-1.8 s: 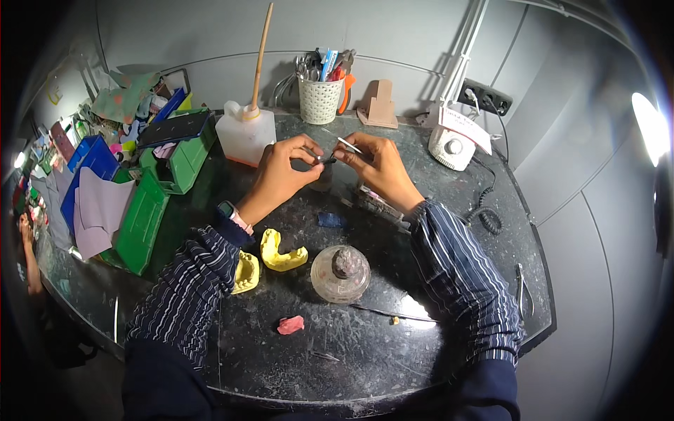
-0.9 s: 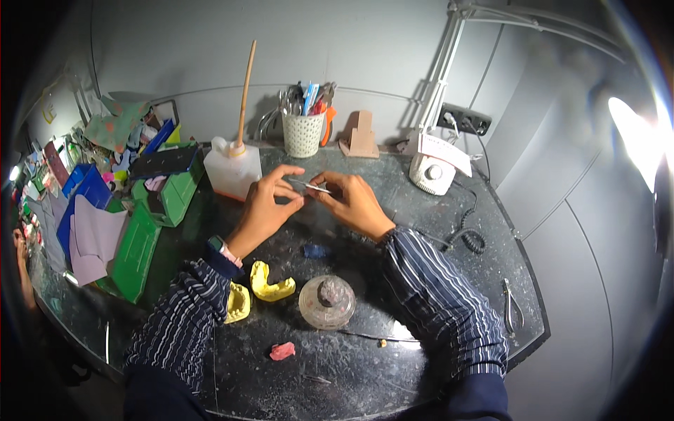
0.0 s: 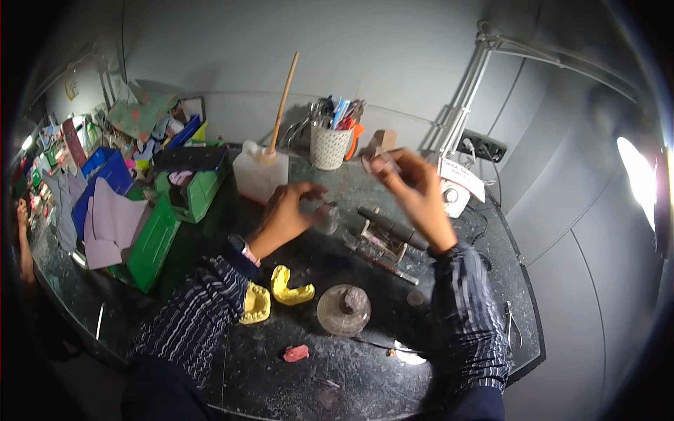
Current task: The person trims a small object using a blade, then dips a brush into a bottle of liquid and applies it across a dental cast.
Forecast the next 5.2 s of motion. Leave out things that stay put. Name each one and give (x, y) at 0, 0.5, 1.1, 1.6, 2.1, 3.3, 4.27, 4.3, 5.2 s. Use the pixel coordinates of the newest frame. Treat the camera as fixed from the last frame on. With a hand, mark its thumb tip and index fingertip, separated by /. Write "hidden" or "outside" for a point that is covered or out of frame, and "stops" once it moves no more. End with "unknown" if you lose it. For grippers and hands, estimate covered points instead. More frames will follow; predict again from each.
metal scalpel handle: (379, 165) (410, 350) (332, 393) (338, 401) (427, 341) (396, 349) (361, 355) stops
small scalpel blade: hidden hidden hidden hidden hidden hidden (354, 343) (354, 343) (343, 324)
left hand: (323, 204)/(322, 190) (277, 235)/(267, 230) (306, 352)/(310, 344) (314, 385)/(311, 379) (325, 392)/(327, 385) (360, 365)/(356, 356) (350, 329)/(345, 335) (351, 328)/(345, 334) (333, 304)/(332, 310)
right hand: (375, 166)/(378, 159) (393, 358)/(383, 339) (344, 379)/(347, 373) (344, 396)/(344, 383) (410, 331)/(408, 332) (357, 369)/(354, 362) (367, 365)/(353, 380) (367, 366)/(354, 380) (361, 367)/(349, 364)

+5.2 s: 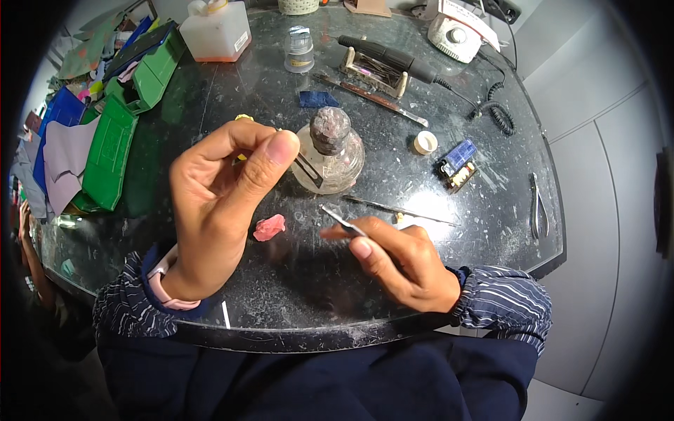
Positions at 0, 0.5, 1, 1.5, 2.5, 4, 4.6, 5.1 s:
metal scalpel handle: (353, 228) (359, 225) (363, 224) (363, 231) (437, 210) (346, 233) (346, 231) (329, 232)
small scalpel blade: (309, 171) (329, 196) (338, 200) (336, 204) (415, 116) (330, 156) (326, 156) (307, 157)
glass spirit lamp: (329, 154) (329, 154) (329, 154) (329, 154) (318, 154) (350, 92) stops
yellow upper dental cast with full palate: (209, 167) (209, 167) (209, 167) (209, 167) (210, 178) (215, 203) (211, 194) (211, 195)
pink wax lump: (270, 227) (270, 227) (270, 227) (270, 227) (270, 227) (267, 226) (280, 218) (286, 222)
left hand: (286, 137)/(289, 149) (308, 169)/(303, 189) (321, 175)/(310, 185) (320, 186)/(312, 191) (219, 205)/(210, 136) (232, 235)/(227, 173) (261, 248)/(253, 229) (249, 231)/(255, 222)
right hand: (353, 246)/(339, 243) (358, 238)/(349, 236) (360, 237)/(349, 234) (356, 246)/(349, 236) (373, 234)/(400, 147) (296, 232)/(326, 217) (306, 230)/(329, 210) (301, 234)/(314, 212)

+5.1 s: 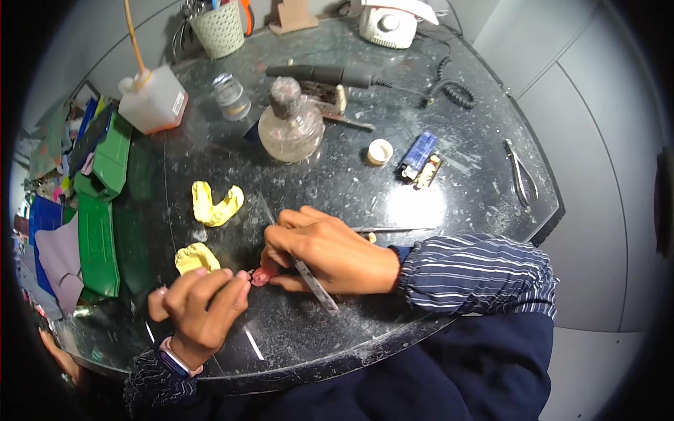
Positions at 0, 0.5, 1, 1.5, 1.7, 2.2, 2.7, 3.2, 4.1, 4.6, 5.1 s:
metal scalpel handle: (305, 272) (309, 276) (306, 243) stops
red wax sheet: hidden hidden (390, 13) (390, 13) (396, 11) (397, 3) outside (257, 268) (272, 290) (276, 283) (291, 335)
left hand: (237, 287)/(238, 279) (259, 287)/(258, 282) (260, 284)/(251, 288) (250, 288)/(237, 305) (247, 278)/(228, 298) (247, 280)/(230, 300) (250, 306)/(228, 297) (189, 271)/(195, 232) (237, 285)/(243, 286) (223, 278)/(232, 285) (212, 280)/(177, 218)
right hand: (281, 279)/(286, 257) (278, 280)/(286, 254) (394, 40)/(383, 19) (425, 33)/(420, 3) (432, 31)/(422, 5) (436, 20)/outside outside (349, 194)/(313, 260) (297, 300)/(270, 256) (301, 300)/(274, 237) (335, 344)/(277, 295)

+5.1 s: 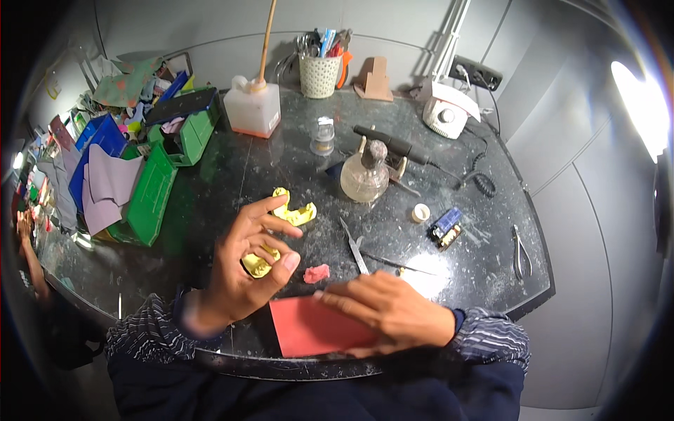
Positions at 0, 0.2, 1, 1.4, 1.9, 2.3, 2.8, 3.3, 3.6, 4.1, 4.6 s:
red wax sheet: (324, 325) (334, 340) (328, 310) stops
long wooden brush: (266, 39) (266, 39) (266, 39) (269, 35) (254, 40) (290, 8) (306, 22) (337, 48) (358, 50) (380, 40) (376, 49)
translucent plastic bottle: (253, 107) (253, 107) (253, 107) (253, 107) (253, 107) (253, 107) (259, 101) (269, 99) (288, 91) (296, 96) (304, 105)
left hand: (295, 253)/(285, 200) (327, 326)/(340, 315) (371, 370)/(388, 317) (263, 276)/(250, 220) (255, 269)/(242, 215) (247, 221)/(234, 177) (280, 111)/(233, 87) (284, 116)/(245, 88) (299, 110)/(264, 77) (305, 116)/(272, 85) (302, 116)/(283, 81)
right hand: (353, 346)/(326, 289) (341, 356)/(324, 303) (319, 34)/(331, 36) (264, 34)/(270, 39) (252, 51)/(259, 46) outside (310, 25)/(324, 10) (357, 38)/(361, 34) (385, 45)/(391, 40) (394, 35)/(401, 35) (389, 36)/(398, 38)

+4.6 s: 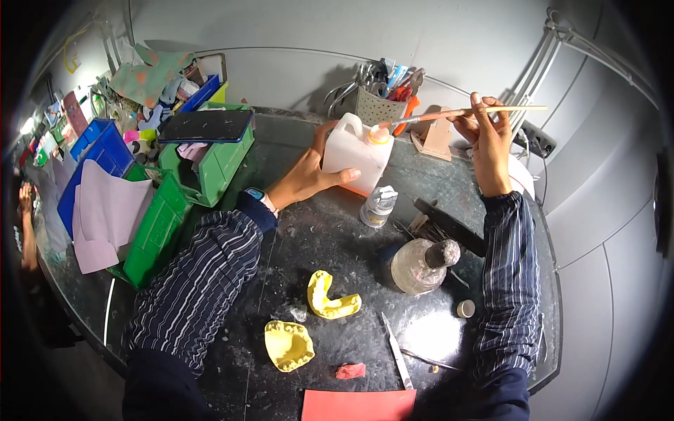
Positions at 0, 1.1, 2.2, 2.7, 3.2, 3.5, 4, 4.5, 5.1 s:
long wooden brush: (463, 112) (459, 110) (472, 115) (454, 119) (466, 121) (470, 132) (441, 184) (460, 182) (482, 167)
left hand: (356, 171)/(336, 117) (362, 170)/(319, 117) (370, 159)/(333, 115) (353, 157)/(329, 112) (357, 154)/(330, 98) (361, 167)/(353, 111) (366, 168)/(357, 132) (364, 172)/(352, 130) (352, 143)/(319, 95)
right hand: (477, 96)/(482, 98) (471, 103)/(472, 110) (468, 104)/(472, 117) (446, 113)/(464, 122) (450, 115)/(457, 115) (440, 122)/(450, 125) (409, 166)/(413, 154) (421, 153)/(438, 154) (451, 143)/(460, 139)

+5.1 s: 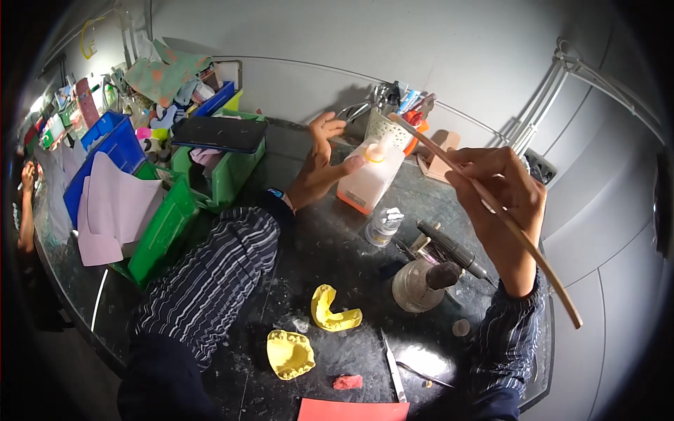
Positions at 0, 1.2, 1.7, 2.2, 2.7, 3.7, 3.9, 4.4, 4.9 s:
long wooden brush: (484, 195) (446, 243) (451, 256) (461, 259) (477, 178) (461, 199) (467, 194) (467, 206) (475, 185)
left hand: (362, 162)/(334, 113) (379, 188)/(367, 147) (378, 192)/(367, 146) (380, 192)/(369, 146) (370, 173)/(343, 116) (373, 186)/(362, 145) (372, 187)/(363, 147) (374, 190)/(363, 154) (371, 195)/(365, 159)
right hand: (457, 171)/(466, 167) (433, 223)/(422, 206) (430, 233)/(421, 209) (434, 234)/(428, 213) (471, 166)/(467, 164) (445, 189)/(450, 193) (452, 183)/(458, 186) (445, 192)/(450, 196) (471, 169)/(466, 172)

